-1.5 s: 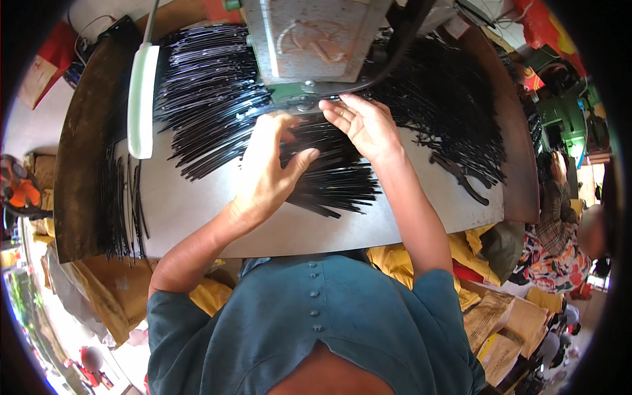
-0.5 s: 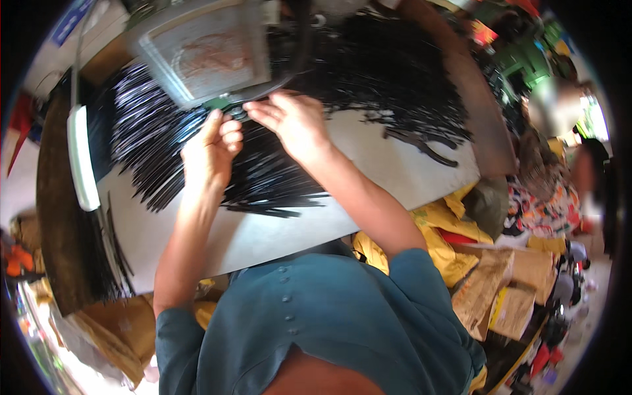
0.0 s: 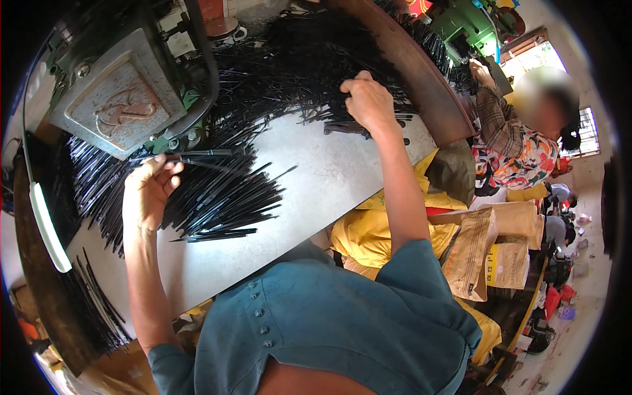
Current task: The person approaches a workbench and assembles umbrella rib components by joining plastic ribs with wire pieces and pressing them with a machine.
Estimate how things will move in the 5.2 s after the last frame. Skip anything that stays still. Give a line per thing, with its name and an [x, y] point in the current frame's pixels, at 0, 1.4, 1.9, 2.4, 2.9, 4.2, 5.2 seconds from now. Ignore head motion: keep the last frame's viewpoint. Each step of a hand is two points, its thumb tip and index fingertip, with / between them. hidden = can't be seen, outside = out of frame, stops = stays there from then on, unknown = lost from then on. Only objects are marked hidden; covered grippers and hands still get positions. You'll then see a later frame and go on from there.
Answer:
black folding rib assembly: [193, 155] hidden [178, 219] [183, 212] [185, 210] hidden hidden
thin black wire: hidden [245, 169] [243, 176] [223, 195] [211, 202] hidden hidden
short black rib link: hidden hidden hidden hidden hidden [269, 119] [237, 125]
right hand: [345, 97]/[342, 91] [185, 141]/[187, 151] [183, 144]/[186, 153] [182, 146]/[185, 157] [185, 143]/[188, 154] [282, 114]/[280, 112] [235, 124]/[236, 121]

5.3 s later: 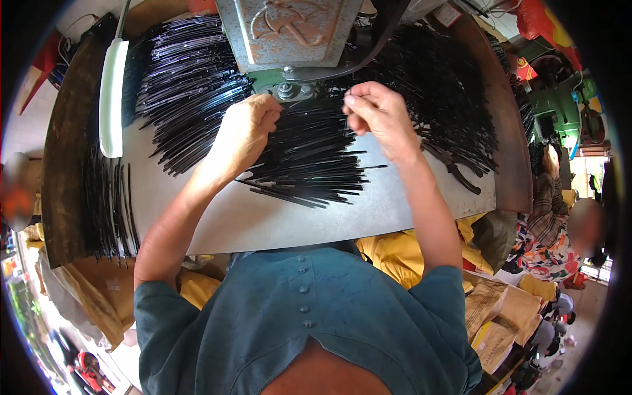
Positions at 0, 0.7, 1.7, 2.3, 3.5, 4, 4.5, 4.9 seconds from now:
black umbrella rib: [279, 108] [259, 96] [268, 94] [280, 93] [326, 137] [336, 135] [313, 122] [312, 122]
short black rib link: [348, 103] [319, 88] [318, 83] [316, 86] [334, 109] [342, 105] [317, 94] [314, 93]
long black umbrella rib: hidden hidden hidden hidden hidden [225, 134] [258, 98] [261, 97]
left hand: [274, 114]/[278, 109] [262, 102]/[261, 93] [272, 97]/[274, 84] [285, 100]/[283, 102] [254, 137]/[256, 127] [212, 119]/[213, 114] [259, 106]/[259, 92] [261, 104]/[263, 88]
right hand: [349, 98]/[349, 97] [331, 84]/[329, 84] [327, 78]/[325, 80] [323, 85]/[320, 86] [321, 107]/[322, 118] [326, 102]/[328, 114] [302, 90]/[304, 105] [302, 90]/[302, 104]

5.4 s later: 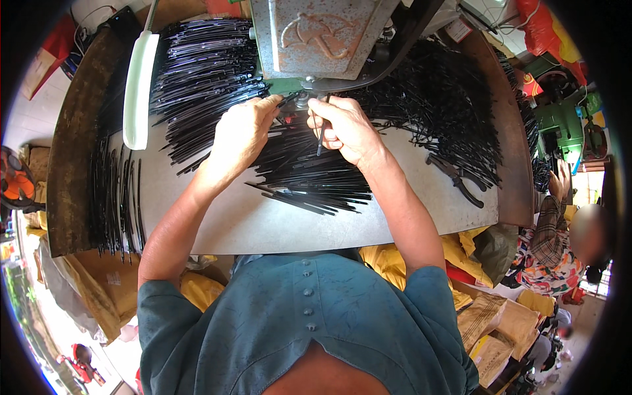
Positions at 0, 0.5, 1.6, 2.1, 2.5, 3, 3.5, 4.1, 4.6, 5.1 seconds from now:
black umbrella rib: [322, 132] [301, 120] [316, 94] [315, 95] [316, 96] [315, 98] [275, 160] [266, 161] [278, 160] [273, 162]
long black umbrella rib: [275, 105] [254, 147] [287, 92] [286, 92] [289, 94] [294, 93] [262, 159] stops
thin black wire: hidden hidden hidden hidden hidden hidden hidden [415, 136] [363, 157] [359, 155]
left hand: [276, 111]/[278, 95] [265, 130]/[261, 149] [275, 85]/[286, 96] [274, 87]/[285, 98] [280, 91]/[290, 103] [269, 94]/[276, 101] [274, 103]/[276, 107] [278, 114]/[279, 113] [291, 118]/[290, 118] [289, 118]/[290, 116]
right hand: [313, 101]/[313, 114] [301, 105]/[298, 115] [351, 89]/[339, 89] [349, 88]/[337, 87] [350, 89]/[339, 88] [425, 133]/[424, 128] [428, 140]/[429, 137] [419, 144]/[418, 137] [329, 112]/[330, 111] [317, 96]/[312, 108]

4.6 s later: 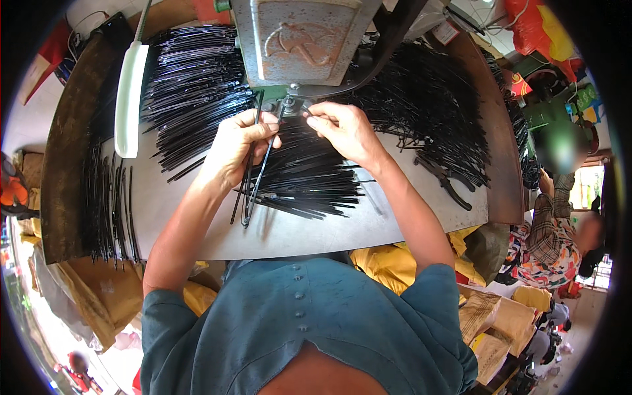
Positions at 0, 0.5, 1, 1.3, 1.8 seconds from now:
thin black wire: [348, 161] [344, 159] [341, 159] [343, 161] [314, 172]
right hand: [313, 117]/[315, 116] [301, 102]/[296, 114] [299, 102]/[295, 114] [299, 103]/[294, 114] [296, 110]/[293, 119]

